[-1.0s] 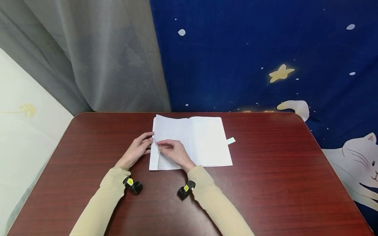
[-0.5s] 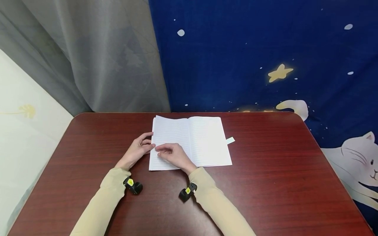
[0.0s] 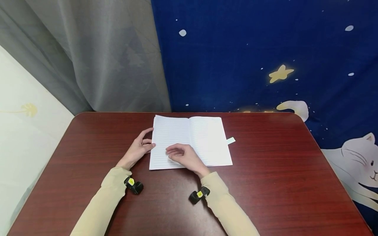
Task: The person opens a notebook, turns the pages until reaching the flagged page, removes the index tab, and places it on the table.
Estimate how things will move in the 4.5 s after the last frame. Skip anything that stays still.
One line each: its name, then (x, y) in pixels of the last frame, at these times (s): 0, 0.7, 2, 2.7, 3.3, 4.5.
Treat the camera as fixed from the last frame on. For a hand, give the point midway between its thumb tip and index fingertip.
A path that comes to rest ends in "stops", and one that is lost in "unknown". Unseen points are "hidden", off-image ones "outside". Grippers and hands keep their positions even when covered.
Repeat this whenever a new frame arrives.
right hand: (162, 154) (191, 147) (217, 133) (212, 130) stops

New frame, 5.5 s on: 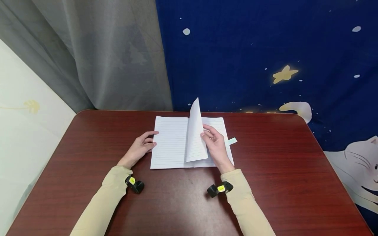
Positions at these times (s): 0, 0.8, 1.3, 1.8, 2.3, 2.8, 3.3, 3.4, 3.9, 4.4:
right hand: (196, 129) (172, 137) (163, 143) (164, 147) (182, 140) (199, 133) (210, 128) (212, 128) (215, 125) (215, 127)

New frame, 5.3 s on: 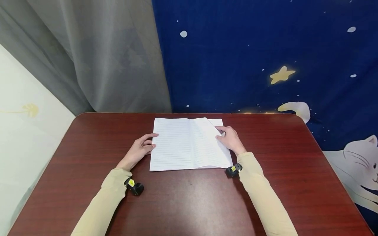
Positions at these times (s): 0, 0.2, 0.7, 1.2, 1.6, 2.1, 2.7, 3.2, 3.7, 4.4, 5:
right hand: (212, 132) (212, 131) (216, 128) (215, 122) (209, 125) (193, 127) (178, 134) (171, 138) (170, 140) (189, 139) (204, 135)

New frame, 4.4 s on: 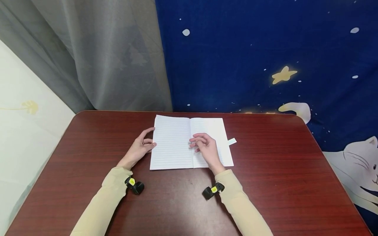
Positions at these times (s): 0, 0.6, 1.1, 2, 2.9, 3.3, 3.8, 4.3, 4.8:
right hand: (190, 138) (205, 134) (212, 131) (216, 128) (213, 133) (214, 131) (219, 127) (213, 131) (199, 137)

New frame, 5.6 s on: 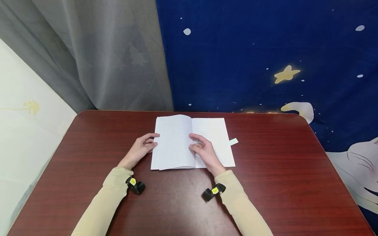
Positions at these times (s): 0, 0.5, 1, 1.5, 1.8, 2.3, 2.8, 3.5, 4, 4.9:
right hand: (185, 141) (181, 144) (179, 146) (191, 143) (202, 139) (212, 134) (217, 128) (217, 128) (216, 130) (220, 128)

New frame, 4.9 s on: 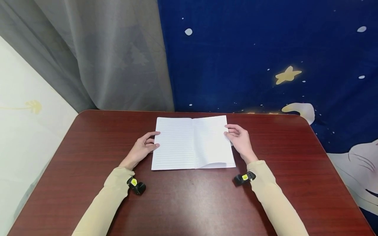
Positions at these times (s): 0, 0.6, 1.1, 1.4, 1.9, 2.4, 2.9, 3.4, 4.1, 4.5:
right hand: (221, 129) (220, 128) (212, 124) (200, 122) (182, 125) (172, 129) (168, 135) (166, 136) (167, 137) (176, 137)

